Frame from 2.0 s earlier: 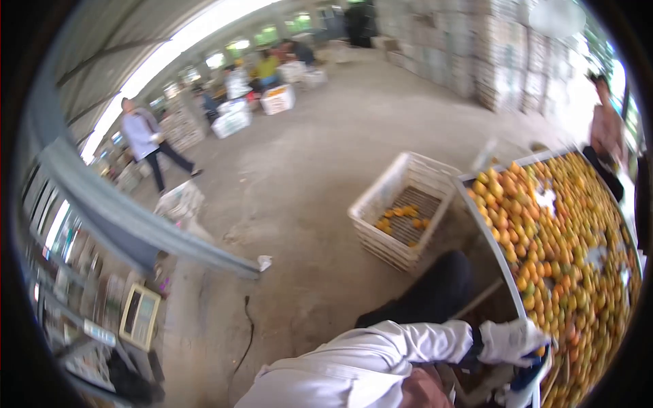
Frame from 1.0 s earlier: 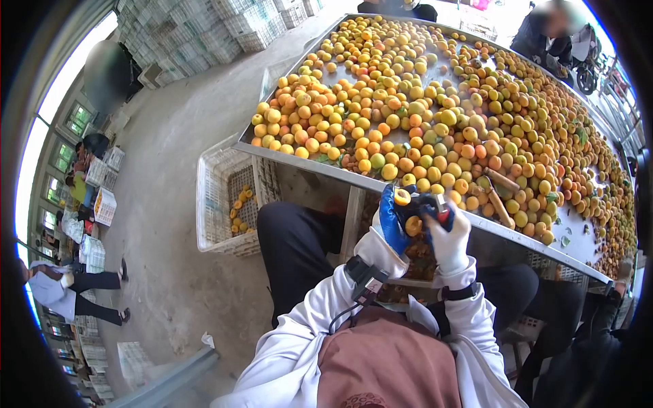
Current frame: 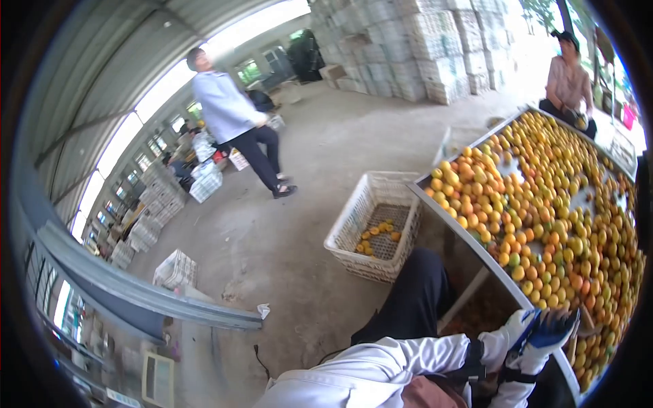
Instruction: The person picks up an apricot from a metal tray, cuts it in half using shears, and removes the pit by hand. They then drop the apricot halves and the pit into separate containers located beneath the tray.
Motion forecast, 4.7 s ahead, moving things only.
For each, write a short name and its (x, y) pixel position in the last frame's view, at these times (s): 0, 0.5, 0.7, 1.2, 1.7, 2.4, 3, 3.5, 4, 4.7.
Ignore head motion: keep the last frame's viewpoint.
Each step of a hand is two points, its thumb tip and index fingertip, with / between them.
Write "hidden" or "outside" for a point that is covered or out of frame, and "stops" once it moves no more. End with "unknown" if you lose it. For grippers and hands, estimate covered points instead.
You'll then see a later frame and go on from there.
curved knife with red and black handle: (582, 333) (576, 323) (551, 303) (546, 313) (563, 316) (531, 314) (529, 309) (521, 315) (516, 320) (583, 322)
orange-yellow apricot: hidden hidden hidden (532, 299) (524, 295) (521, 292) (525, 298) (518, 297) (514, 288) hidden
left hand: (538, 314)/(542, 316) (534, 299)/(535, 297) (535, 297)/(537, 292) (531, 281)/(535, 290) (526, 264)/(543, 278) (519, 267)/(536, 275) (527, 275)/(542, 285) (516, 280)/(533, 289) (513, 266)/(526, 272) (401, 165)/(397, 165)
right hand: (576, 318)/(566, 317) (566, 312)/(554, 322) (540, 308)/(542, 303) (531, 314)/(539, 309) (548, 314)/(548, 310) (522, 313)/(532, 311) (522, 318)/(531, 310) (516, 317)/(529, 310) (507, 323)/(514, 317) (577, 324)/(569, 316)

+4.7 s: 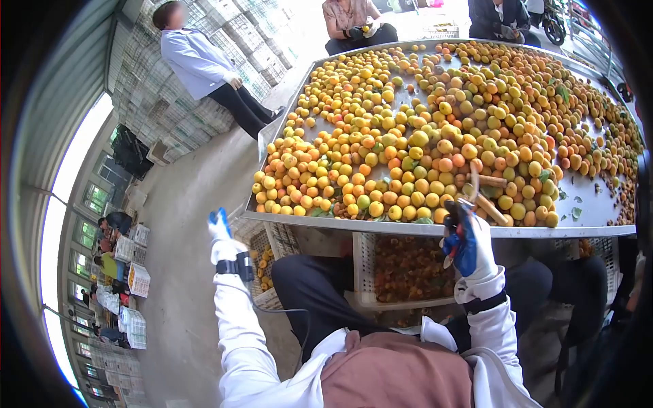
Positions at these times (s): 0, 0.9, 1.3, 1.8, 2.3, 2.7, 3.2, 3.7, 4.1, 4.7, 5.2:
curved knife with red and black handle: (469, 199) (497, 201) (472, 207) (437, 223) (438, 226) (438, 222) (425, 224) (443, 207) (441, 213) (471, 208) (505, 217)
blushed orange apricot: hidden (447, 164) (439, 165) (418, 193) (422, 200) (431, 201) (420, 203) (426, 229) (408, 219) (405, 229) (440, 249)
left hand: (219, 210)/(218, 211) (452, 174)/(448, 153) (439, 171)/(440, 156) (421, 204)/(420, 179) (425, 211)/(424, 186) (429, 204)/(434, 197) (416, 199)/(423, 197) (427, 240)/(425, 216) (390, 208)/(405, 215) (392, 215)/(411, 209) (442, 237)/(444, 233)
right hand: (463, 207)/(448, 207) (490, 208)/(472, 207) (467, 220)/(455, 220) (433, 237)/(430, 234) (432, 244)/(431, 239) (430, 234)/(427, 228) (418, 229)/(409, 235) (434, 219)/(426, 222) (423, 228)/(420, 218) (453, 208)/(443, 214) (488, 201)/(476, 212)

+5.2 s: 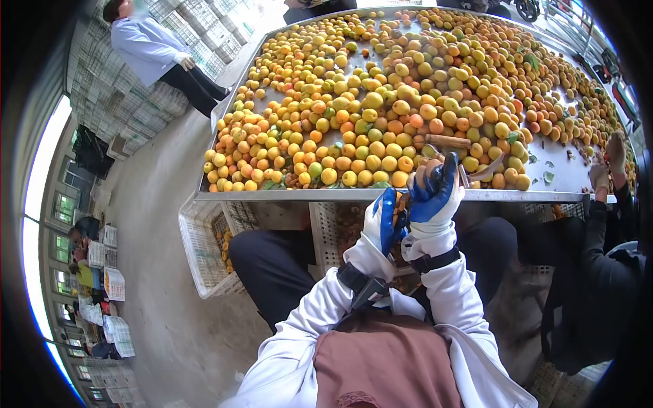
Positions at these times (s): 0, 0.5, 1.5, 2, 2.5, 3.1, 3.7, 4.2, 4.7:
curved knife with red and black handle: (471, 176) (466, 174) (402, 184) (397, 194) (382, 215) (382, 214) (387, 208) (387, 208) (379, 209)
blushed orange apricot: (400, 214) (397, 211) (379, 187) hidden hidden hidden hidden hidden hidden
yellow-orange apricot: hidden hidden hidden hidden hidden hidden (305, 159) (331, 176) (344, 178)
left hand: (401, 201)/(404, 197) (388, 192)/(402, 196) (377, 200)/(373, 170) (324, 194)/(313, 169) (229, 188)/(216, 177) (257, 176)/(257, 173) (310, 174)/(310, 144) (339, 186)/(338, 160) (345, 186)/(338, 156)
right hand: (450, 160)/(437, 172) (452, 158)/(438, 176) (383, 197)/(379, 200) (379, 210)/(376, 208) (376, 222)/(379, 215) (379, 227)/(384, 213) (387, 223)/(388, 206) (388, 221)/(384, 211) (379, 224)/(377, 216)

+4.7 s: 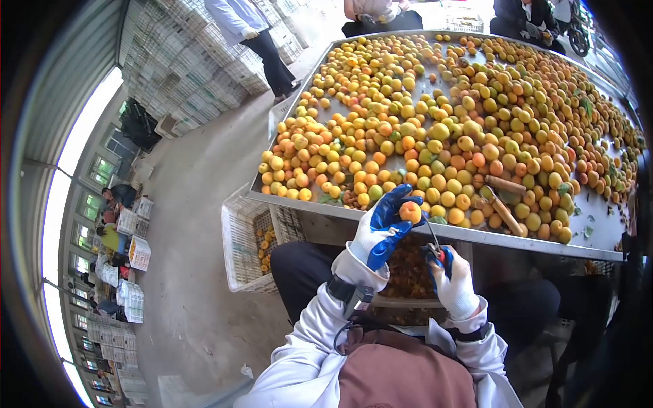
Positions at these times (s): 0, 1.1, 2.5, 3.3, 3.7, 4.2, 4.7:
curved knife with red and black handle: (437, 247) (434, 240) (438, 236) (429, 247) (434, 243) (431, 245) (467, 227)
yellow-orange apricot: (410, 212) (422, 221) (434, 226) (431, 233) (431, 230) (432, 232) (420, 234)
left hand: (410, 221)/(407, 188) (421, 225)/(425, 204) (427, 222)/(438, 225) (424, 221)/(432, 229) (425, 224)/(434, 223) (427, 223)/(432, 229) (428, 236)/(420, 218)
right hand: (433, 261)/(433, 253) (425, 256)/(425, 252) (428, 250)/(427, 246) (421, 252)/(414, 255) (421, 252)/(423, 248) (423, 254)/(414, 256) (456, 235)/(445, 240)

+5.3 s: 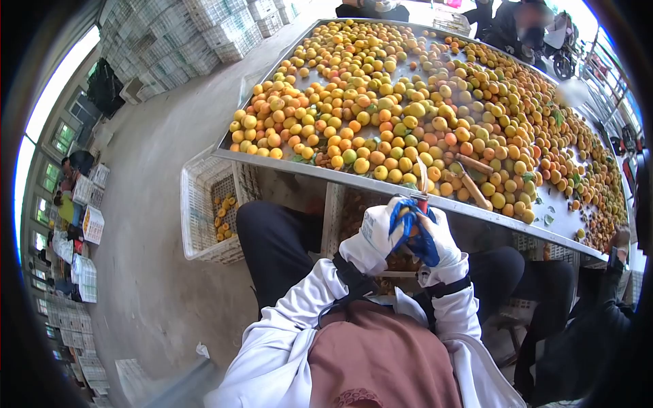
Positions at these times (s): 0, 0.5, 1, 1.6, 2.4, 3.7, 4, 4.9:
curved knife with red and black handle: (422, 196) (372, 198) (315, 135) (254, 137) hidden (295, 155) (368, 170) (389, 218)
yellow-orange apricot: (409, 222) (343, 194) (294, 195) hidden hidden hidden (329, 194) (231, 165)
left hand: (414, 220)/(412, 203) (321, 175)/(348, 171) (278, 178)/(300, 179) (264, 187)/(270, 184) (211, 197)/(218, 189) (284, 179)/(293, 181) (321, 178)/(328, 186) (220, 155)/(231, 154)
right hand: (414, 213)/(404, 212) (354, 209)/(356, 191) (298, 140)/(298, 146) (255, 139)/(251, 158) (182, 184)/(193, 193) (290, 145)/(287, 164) (358, 154)/(347, 175) (384, 228)/(390, 215)

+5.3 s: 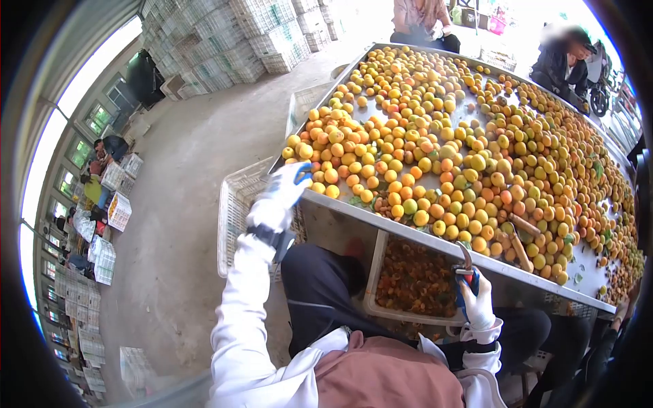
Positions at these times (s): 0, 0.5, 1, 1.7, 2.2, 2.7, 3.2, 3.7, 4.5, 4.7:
curved knife with red and black handle: (466, 268) (460, 268) (458, 272) (465, 266) (481, 262) (489, 280) (476, 277) (475, 273) stops
large yellow apricot: hidden hidden (373, 161) (452, 232) (487, 245) (495, 257) (484, 255) stops
left hand: (310, 179)/(311, 166) (343, 170)/(354, 147) (372, 176)/(376, 149) (449, 252)/(458, 212) (485, 253)/(489, 235) (496, 270)/(499, 236) (496, 256)/(490, 258) (483, 253)/(484, 257) (488, 250)/(484, 253) (489, 251)/(489, 253)
right hand: (459, 284)/(458, 274) (455, 284)/(454, 275) (452, 285)/(452, 275) (455, 288)/(458, 278) (467, 277)/(477, 261) (482, 284)/(481, 282) (468, 284)/(470, 277) (464, 282)/(454, 279) (462, 280)/(465, 273) (462, 280)/(467, 274)

